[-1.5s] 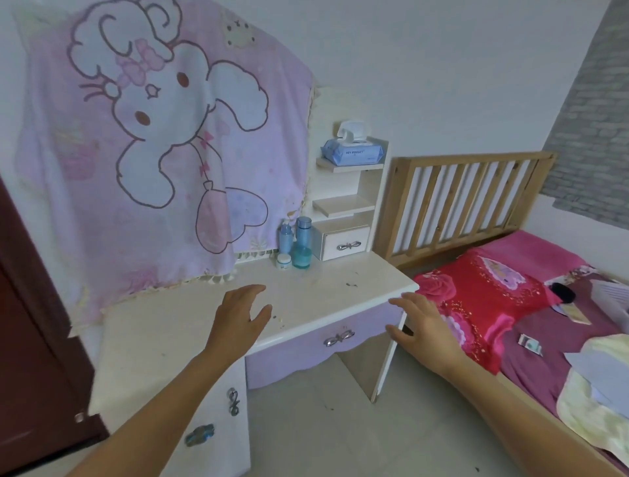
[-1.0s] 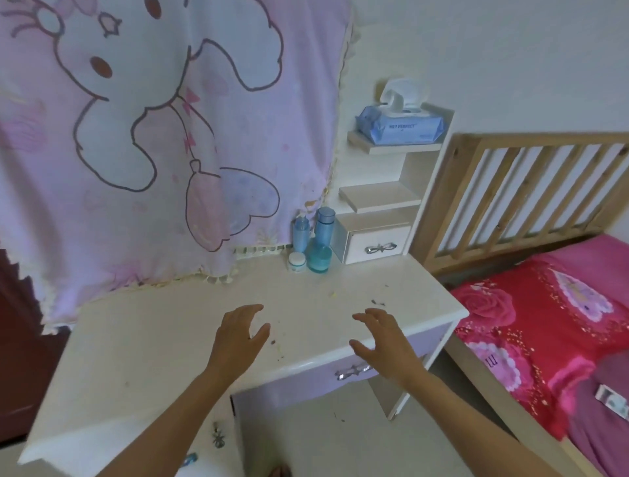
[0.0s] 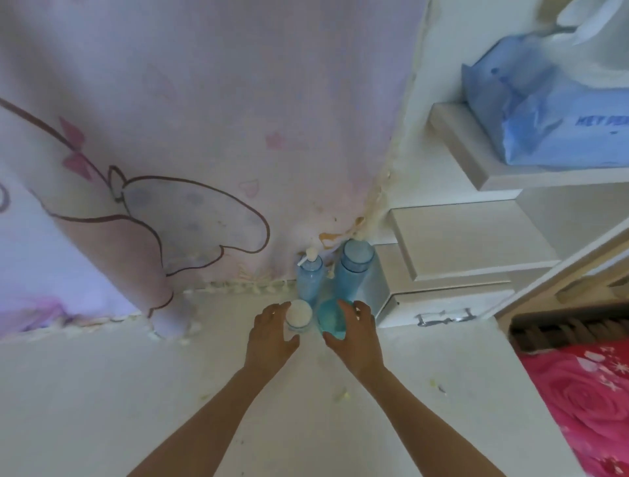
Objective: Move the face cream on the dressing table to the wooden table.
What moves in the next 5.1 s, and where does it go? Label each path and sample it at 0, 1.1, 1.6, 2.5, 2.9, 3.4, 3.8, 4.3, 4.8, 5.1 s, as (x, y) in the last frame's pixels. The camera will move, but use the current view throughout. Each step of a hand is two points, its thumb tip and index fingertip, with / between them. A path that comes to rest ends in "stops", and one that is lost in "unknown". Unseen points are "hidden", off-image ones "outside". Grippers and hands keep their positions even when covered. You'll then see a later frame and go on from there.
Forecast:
small white-lidded cream jar: (299, 316) outside hidden hidden hidden hidden hidden hidden hidden hidden
teal cream jar: (332, 318) (132, 434) hidden hidden hidden hidden hidden hidden hidden hidden
left hand: (297, 337)/(285, 303) outside unknown
right hand: (321, 335)/(336, 298) (128, 476)/(102, 423) unknown

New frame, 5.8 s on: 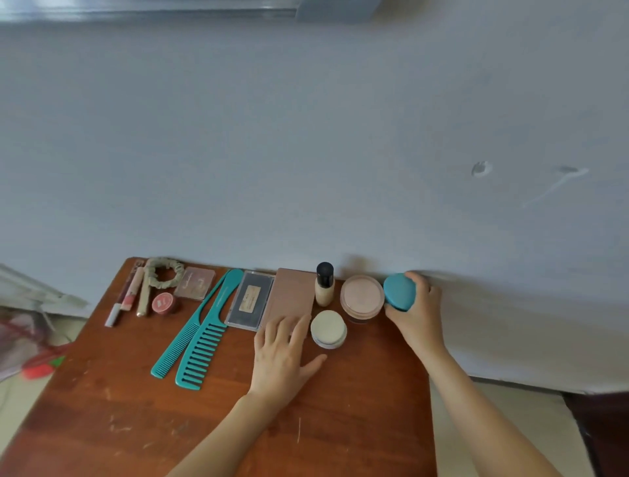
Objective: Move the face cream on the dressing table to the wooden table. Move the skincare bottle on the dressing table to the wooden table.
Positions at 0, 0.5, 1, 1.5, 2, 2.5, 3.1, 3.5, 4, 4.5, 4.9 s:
left hand: (323, 361)/(307, 317) (313, 365)/(298, 314) (263, 476)/(282, 416) outside unknown
right hand: (385, 307)/(403, 273) (411, 345)/(446, 301) outside unknown

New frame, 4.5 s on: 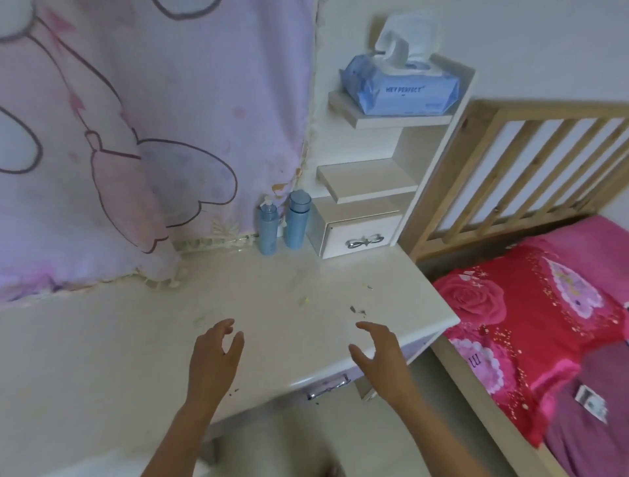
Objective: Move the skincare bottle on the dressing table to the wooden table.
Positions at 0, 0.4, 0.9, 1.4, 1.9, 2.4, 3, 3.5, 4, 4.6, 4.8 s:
blue pump bottle: (267, 228) (267, 228) (267, 228) (269, 224) (227, 246) outside hidden hidden hidden hidden hidden
blue bottle with round cap: (296, 219) (296, 219) (296, 219) (297, 216) (274, 229) (245, 371) hidden hidden hidden hidden hidden
left hand: (237, 331)/(232, 318) (252, 280)/(238, 268) (263, 243)/(240, 229) (278, 231)/(260, 218) (247, 248)/(220, 237) outside unknown
right hand: (348, 344)/(353, 321) (322, 269)/(322, 246) (301, 228)/(307, 203) (288, 217)/(299, 197) (266, 240)/(271, 203) (249, 403)/(231, 347) unknown

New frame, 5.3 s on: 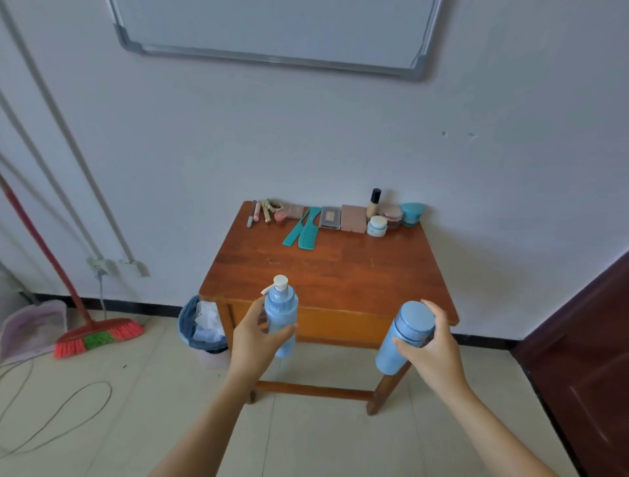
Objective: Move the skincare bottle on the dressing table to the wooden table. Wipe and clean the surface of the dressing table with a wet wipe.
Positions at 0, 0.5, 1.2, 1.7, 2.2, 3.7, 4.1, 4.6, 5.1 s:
blue pump bottle: (281, 316) (312, 250) (371, 202) (393, 195) (396, 196) (364, 202) hidden hidden hidden
blue bottle with round cap: (406, 336) (385, 252) (412, 198) (424, 188) (425, 188) (390, 187) hidden hidden hidden
left hand: (297, 327)/(281, 300) (321, 265)/(306, 247) (381, 227)/(373, 208) (393, 221)/(386, 204) (391, 224)/(386, 205) (402, 304)/(418, 299) outside unknown
right hand: (393, 341)/(414, 299) (376, 275)/(394, 240) (414, 228)/(436, 209) (410, 208)/(424, 192) (408, 208)/(425, 190) (437, 434)/(474, 440) unknown

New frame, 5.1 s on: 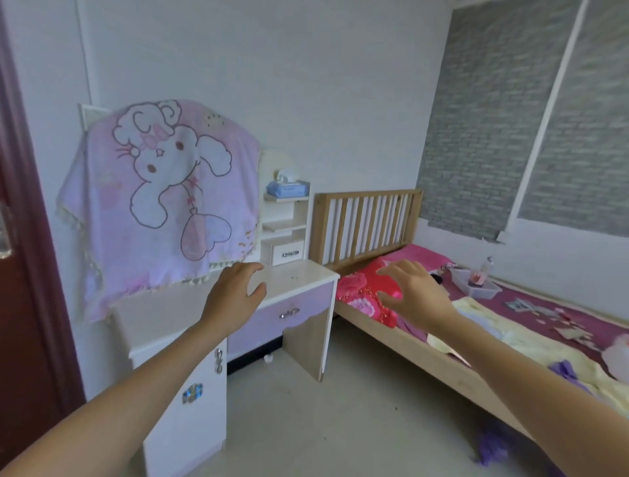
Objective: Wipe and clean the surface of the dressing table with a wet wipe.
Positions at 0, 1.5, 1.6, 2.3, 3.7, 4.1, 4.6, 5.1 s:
white wet wipe: hidden (293, 173) (293, 173) (283, 181) (287, 174) (290, 166) (306, 178) (320, 233)
left hand: (262, 280)/(261, 263) (288, 178)/(279, 174) (289, 183)/(279, 182) (290, 182)/(277, 180) (285, 186)/(278, 180) (285, 186)/(277, 180) (289, 185)/(282, 184) (288, 227)/(284, 225)
right hand: (374, 291)/(375, 266) (320, 176)/(318, 170) (316, 184)/(314, 179) (290, 178)/(287, 180) (293, 162)/(296, 161) (296, 145)/(298, 146) (312, 153)/(313, 153) (317, 217)/(318, 218)

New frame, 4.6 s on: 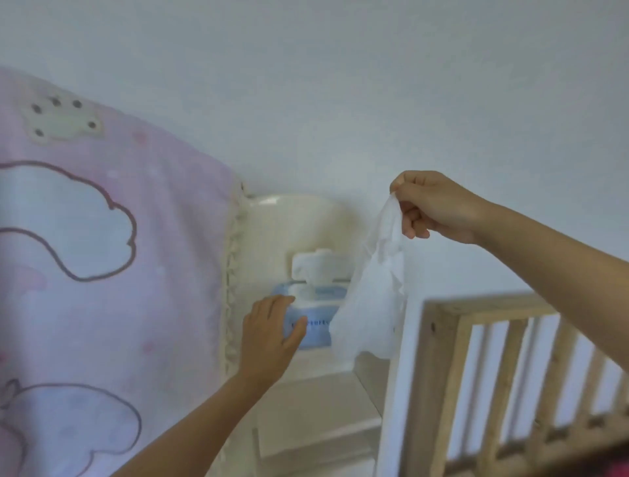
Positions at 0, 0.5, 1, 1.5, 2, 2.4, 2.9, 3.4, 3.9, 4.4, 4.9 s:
white wet wipe: (371, 295) outside outside outside outside outside outside outside outside outside outside
left hand: (305, 315)/(295, 298) outside/(276, 463) outside outside outside outside outside outside outside outside outside
right hand: (397, 197)/(399, 201) (418, 428)/(419, 442) outside outside outside outside outside outside outside outside outside

